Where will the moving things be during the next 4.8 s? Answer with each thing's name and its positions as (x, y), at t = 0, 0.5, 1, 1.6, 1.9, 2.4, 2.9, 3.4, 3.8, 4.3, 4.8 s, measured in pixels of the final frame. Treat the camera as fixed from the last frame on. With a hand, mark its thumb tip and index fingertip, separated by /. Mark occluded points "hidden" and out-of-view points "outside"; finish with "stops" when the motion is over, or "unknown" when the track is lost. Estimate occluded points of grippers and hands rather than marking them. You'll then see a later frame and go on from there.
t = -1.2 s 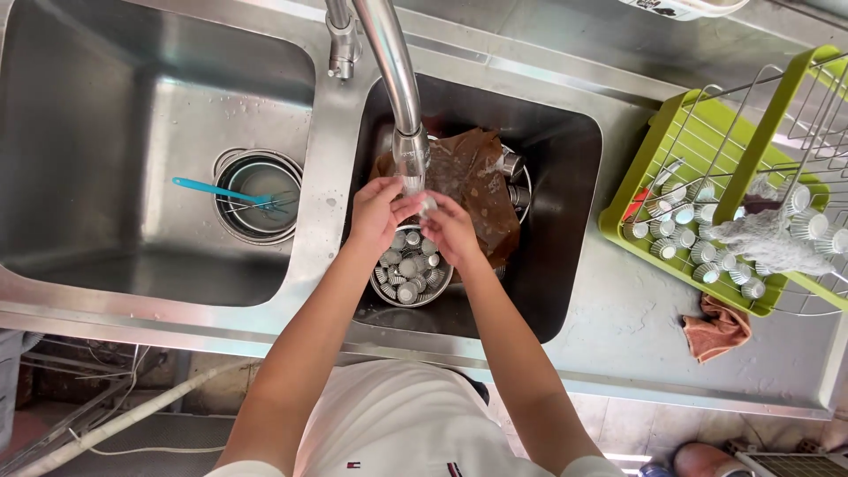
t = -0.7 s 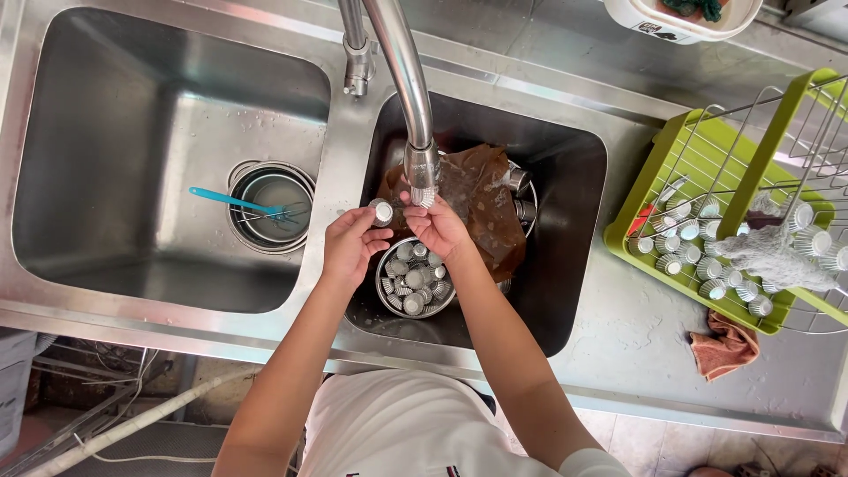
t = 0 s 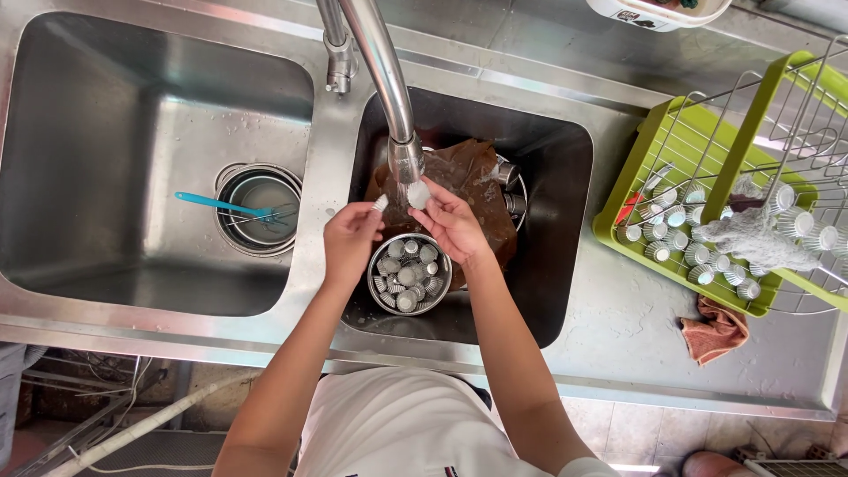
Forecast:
small fluted metal tart mold: (380, 203) (369, 198) (359, 193) (397, 196) (416, 197) (680, 273) (716, 264) hidden hidden hidden hidden
small fluted metal tart mold: (419, 193) (446, 200) (426, 192) (403, 184) (464, 201) hidden hidden hidden hidden hidden hidden
small fluted metal tart mold: hidden hidden hidden hidden hidden hidden hidden hidden hidden (399, 274) (405, 199)
small fluted metal tart mold: hidden hidden hidden hidden hidden hidden hidden hidden hidden (429, 267) (431, 222)
left hand: (378, 213)/(379, 208) (408, 176)/(412, 168) (346, 197)/(347, 195) (411, 209)/(412, 202) (411, 191)/(404, 187) (679, 278)/(679, 265) (696, 275)/(686, 269) (393, 269)/(398, 263) (388, 268)/(385, 262) (404, 270)/(394, 271) (395, 197)/(401, 194)
right hand: (429, 202)/(420, 178) (459, 206)/(445, 187) (402, 185)/(409, 174) (423, 180)/(406, 181) (466, 206)/(470, 193) (730, 272)/(746, 274) (716, 243)/(735, 232) (474, 271)/(472, 266) (433, 257)/(432, 253) (429, 264)/(430, 262) (444, 223)/(431, 219)

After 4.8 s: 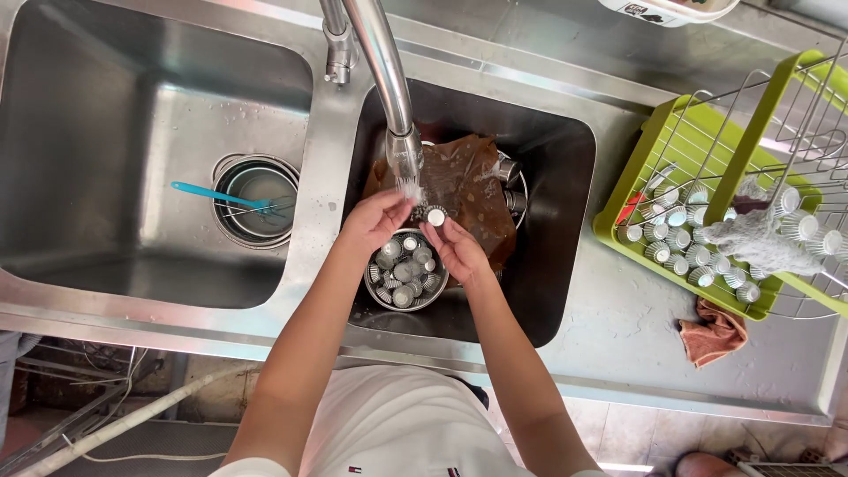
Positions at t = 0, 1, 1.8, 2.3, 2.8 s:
small fluted metal tart mold: (409, 193) (391, 184) (361, 174) (432, 179) hidden
small fluted metal tart mold: (435, 216) (407, 203) (392, 184) (424, 188) (459, 192)
left hand: (399, 191)/(405, 189) (392, 211)/(396, 200) (353, 185)/(353, 179) (425, 191)/(421, 187) (428, 181)/(420, 176)
right hand: (448, 217)/(435, 214) (410, 217)/(404, 205) (406, 180)/(398, 177) (419, 186)/(425, 179) (451, 205)/(464, 185)

